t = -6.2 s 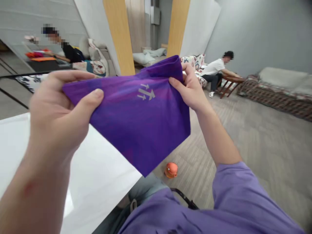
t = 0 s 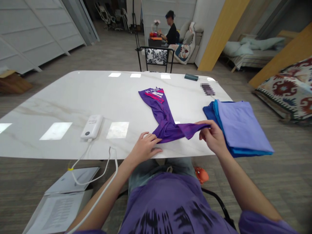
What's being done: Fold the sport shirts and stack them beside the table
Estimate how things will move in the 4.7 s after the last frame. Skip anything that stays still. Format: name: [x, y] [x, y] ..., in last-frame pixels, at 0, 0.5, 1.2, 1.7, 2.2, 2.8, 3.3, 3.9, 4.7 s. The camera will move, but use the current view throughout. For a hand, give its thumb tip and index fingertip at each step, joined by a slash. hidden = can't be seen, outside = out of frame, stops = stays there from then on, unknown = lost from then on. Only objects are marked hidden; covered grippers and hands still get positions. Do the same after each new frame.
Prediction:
dark purple sport shirt with pink sleeve: [166, 120] [168, 109] [161, 95] [159, 131] [158, 128] [153, 115] [156, 113] stops
lavender Li-Ning printed shirt: [242, 125] [242, 125] [242, 125] [242, 125] [242, 125] [242, 125] [242, 125] [242, 124] [214, 167]
left hand: [162, 151]/[164, 141] [141, 82]/[145, 87] [140, 117]/[143, 115] [142, 122]/[143, 119] [132, 98]/[121, 95] [146, 96]/[136, 91] [152, 125]/[147, 116] [184, 144]/[185, 131] [191, 151]/[191, 136]

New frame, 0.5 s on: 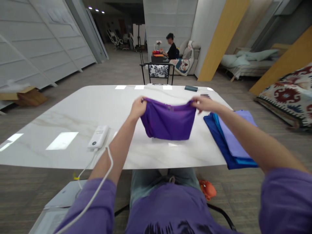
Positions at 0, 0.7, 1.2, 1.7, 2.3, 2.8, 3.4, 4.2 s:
dark purple sport shirt with pink sleeve: [169, 121] [162, 109] [161, 141] [160, 138] [155, 126] [158, 125] stops
lavender Li-Ning printed shirt: [239, 135] [239, 135] [239, 135] [239, 135] [239, 135] [239, 135] [243, 134] [219, 180]
left hand: [144, 98]/[148, 102] [143, 129]/[146, 127] [145, 133]/[146, 130] [136, 110]/[126, 108] [148, 108]/[140, 103] [155, 136]/[150, 127] [186, 155]/[186, 142] [193, 163]/[192, 147]

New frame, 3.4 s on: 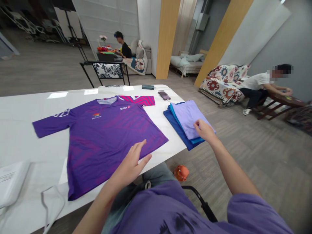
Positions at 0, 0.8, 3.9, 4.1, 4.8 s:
lavender Li-Ning printed shirt: [192, 118] [184, 162] [138, 107] [123, 128] [123, 119]
left hand: [149, 155]/[147, 141] [158, 159]/[155, 143] unknown
right hand: [194, 125]/[194, 125] [190, 131]/[193, 125] [143, 59]/[158, 37] [125, 114]/[125, 96] [168, 50]/[161, 49]

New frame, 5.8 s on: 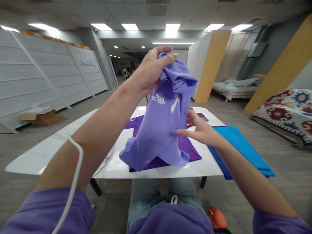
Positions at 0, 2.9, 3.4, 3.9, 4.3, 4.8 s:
lavender Li-Ning printed shirt: hidden [146, 135] [153, 130] [157, 127] [158, 136] [158, 140]
right hand: [179, 132]/[179, 115] [200, 91]/[205, 98] unknown

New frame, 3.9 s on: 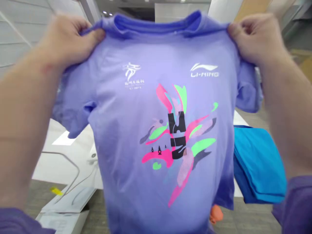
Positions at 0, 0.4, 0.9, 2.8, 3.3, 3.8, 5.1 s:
lavender Li-Ning printed shirt: [163, 133] [163, 135] [163, 140] [152, 191] stops
blue Peak sport shirt: [258, 161] [258, 161] [258, 161] [191, 145] [183, 146] [195, 131] hidden
right hand: [229, 29]/[228, 44] [180, 97]/[183, 99] [186, 113]/[190, 114] [289, 145]/[279, 150] [194, 176]/[193, 150] [261, 76]/[254, 82] unknown

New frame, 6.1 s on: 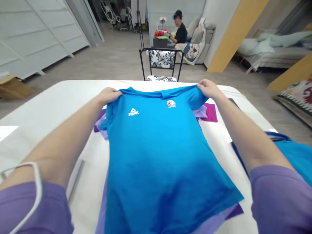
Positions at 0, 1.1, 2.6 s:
blue Peak sport shirt: [161, 156] [169, 170] [165, 186]
blue Peak sport shirt: [295, 159] [295, 159] [266, 175]
left hand: [124, 94]/[118, 98] [134, 219]/[134, 212] outside
right hand: [197, 86]/[198, 87] [232, 173]/[229, 162] outside

